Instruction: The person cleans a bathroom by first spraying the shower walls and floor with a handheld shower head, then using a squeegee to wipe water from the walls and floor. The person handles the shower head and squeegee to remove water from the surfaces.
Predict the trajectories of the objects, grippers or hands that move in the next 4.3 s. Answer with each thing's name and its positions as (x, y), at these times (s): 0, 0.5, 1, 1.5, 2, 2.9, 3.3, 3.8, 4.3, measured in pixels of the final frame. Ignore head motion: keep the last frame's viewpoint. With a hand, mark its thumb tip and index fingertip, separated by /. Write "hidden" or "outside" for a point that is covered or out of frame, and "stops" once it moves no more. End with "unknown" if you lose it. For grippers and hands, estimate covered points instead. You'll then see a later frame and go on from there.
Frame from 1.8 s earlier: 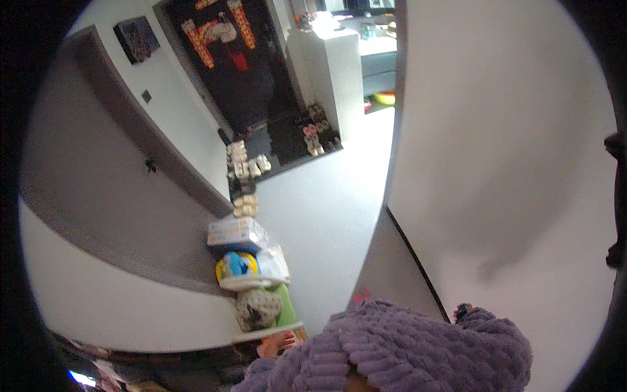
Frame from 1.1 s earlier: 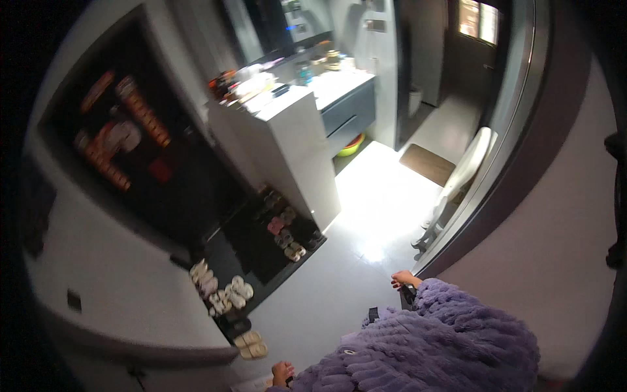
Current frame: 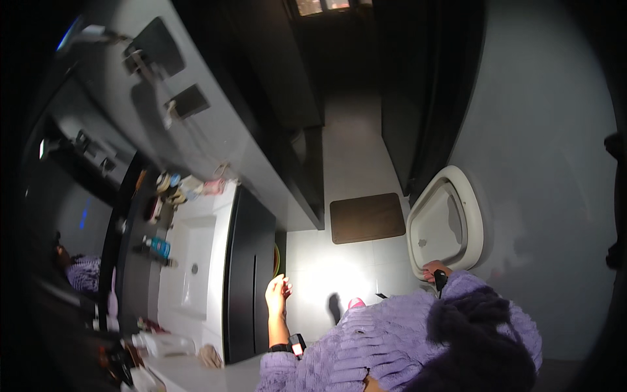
left hand: (282, 280)/(284, 276) (307, 140)/(308, 140) (292, 128)/(293, 136) (303, 119)/(304, 126) (312, 97)/(313, 102) (333, 45)/(333, 50) (343, 53)/(342, 58) (361, 68)/(357, 71) unknown
right hand: (423, 264)/(423, 267) (403, 154)/(399, 158) (259, 65)/(252, 65) (254, 53)/(239, 47) (318, 57)/(313, 62) (392, 42)/(391, 42) (384, 41)/(384, 40) (360, 37)/(360, 37) (362, 64)/(361, 65)

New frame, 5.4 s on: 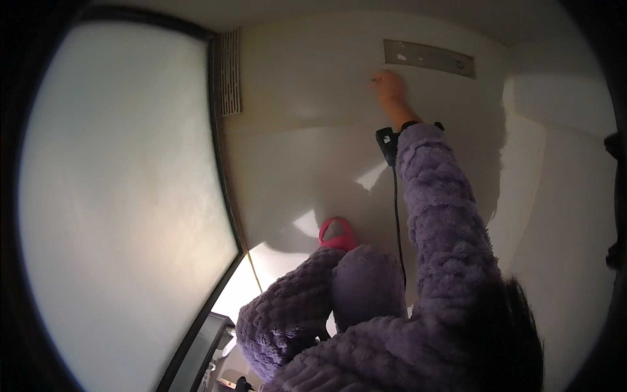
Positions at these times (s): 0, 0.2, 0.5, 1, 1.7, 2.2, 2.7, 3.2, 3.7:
small dark bit of debris: (373, 80) (363, 81) hidden hidden hidden (111, 268) hidden hidden hidden
right hand: (372, 81)/(378, 81) (355, 79)/(362, 85) (307, 151)/(305, 151) (273, 374)/(269, 360) (143, 375)/(145, 369) (85, 303)/(88, 305) (67, 201)/(68, 208) (72, 189)/(79, 192) (112, 265)/(119, 264)

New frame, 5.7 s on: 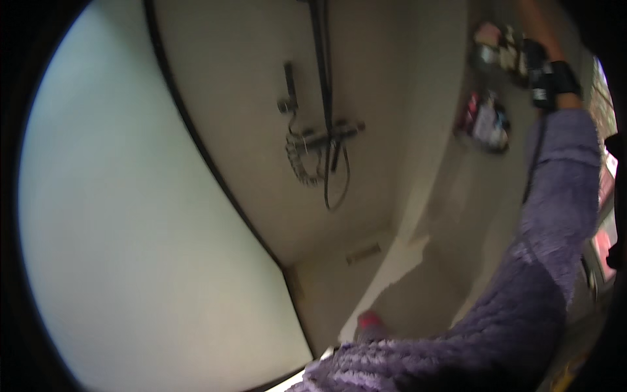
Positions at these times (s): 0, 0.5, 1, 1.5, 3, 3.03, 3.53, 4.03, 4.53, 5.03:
black handheld shower head: hidden outside outside outside (506, 257) (506, 258) (516, 277) (530, 326) (555, 298) (541, 272)
black shower faucet lever: (335, 157) (335, 157) (335, 157) (335, 157) (338, 153) (338, 153) (336, 154) (347, 152) stops
left hand: (265, 368)/(262, 365) (286, 373)/(285, 375) (266, 277)/(263, 277) (280, 234)/(278, 232) (334, 177)/(328, 171) (334, 175)/(329, 170) (326, 172)/(324, 167) (391, 273)/(393, 266) (380, 352)/(385, 345) outside
right hand: outside outside outside outside (492, 257)/(490, 263) (493, 258)/(490, 264) (507, 272)/(503, 276) (521, 318)/(517, 320) (544, 296)/(543, 298) (529, 276)/(527, 279)

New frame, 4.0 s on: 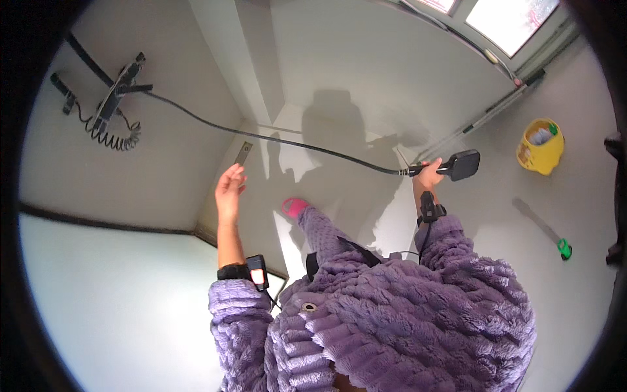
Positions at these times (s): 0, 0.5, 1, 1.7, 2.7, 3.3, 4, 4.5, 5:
black handheld shower head: (458, 166) (475, 127) (440, 102) (436, 112) (481, 270) (469, 280) (451, 302) (470, 291) (467, 294)
left hand: (238, 177)/(238, 167) (269, 273)/(270, 262) (230, 386)/(237, 384) (402, 320)/(385, 323) outside (228, 367)/(231, 371) (228, 378)/(231, 378) (242, 390)/(243, 389) (255, 376)/(257, 375)
right hand: (440, 159)/(437, 163) (458, 128)/(457, 130) (425, 110)/(424, 114) (426, 128)/(426, 129) (466, 264)/(464, 270) (454, 271)/(452, 276) (437, 288)/(433, 291) (455, 276)/(452, 280) (450, 282)/(447, 287)

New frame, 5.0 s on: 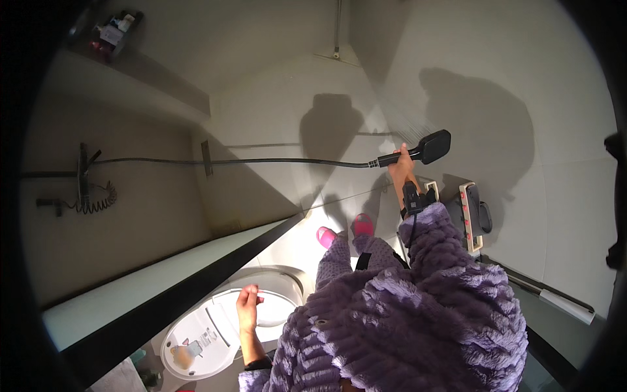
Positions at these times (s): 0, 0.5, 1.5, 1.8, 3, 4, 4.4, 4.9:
black handheld shower head: (428, 149) (429, 164) (420, 177) (412, 141) (448, 126) (443, 160) (434, 202) (410, 197)
left hand: (253, 289)/(257, 289) (265, 143)/(270, 146) (257, 197)/(259, 194) (250, 204)/(251, 202) (239, 217)/(240, 217) (238, 218)/(240, 215) (240, 221)/(243, 219) (245, 217)/(248, 215)
right hand: (403, 143)/(403, 148) (404, 159)/(402, 165) (396, 177)/(396, 180) (388, 145)/(390, 150) (420, 120)/(420, 124) (416, 155)/(418, 159) (408, 193)/(406, 198) (387, 198)/(387, 204)

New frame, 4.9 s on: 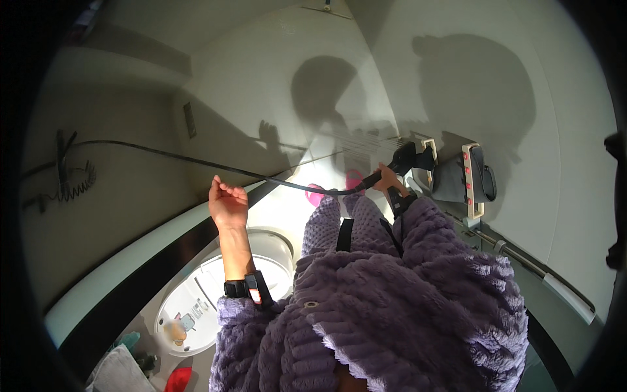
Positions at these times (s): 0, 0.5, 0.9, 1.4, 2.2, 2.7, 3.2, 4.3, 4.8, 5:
black handheld shower head: (401, 162) (370, 140) (365, 131) (395, 128) (416, 119) (398, 111) (375, 114) (347, 109) (345, 107) (359, 101)
left hand: (215, 181)/(217, 178) (211, 198)/(212, 195) (209, 204)/(211, 201) (208, 206)/(209, 204) (206, 211)/(207, 209) (204, 212)/(206, 210) (204, 216)/(204, 213) (206, 217)/(207, 214) unknown
right hand: (375, 162)/(375, 169) (352, 146)/(351, 153) (347, 140)/(349, 145) (376, 131)/(372, 136) (384, 120)/(382, 123) (377, 116)/(378, 122) (357, 125)/(359, 130) (332, 127)/(337, 131) (329, 125)/(335, 128) (336, 118)/(341, 123)

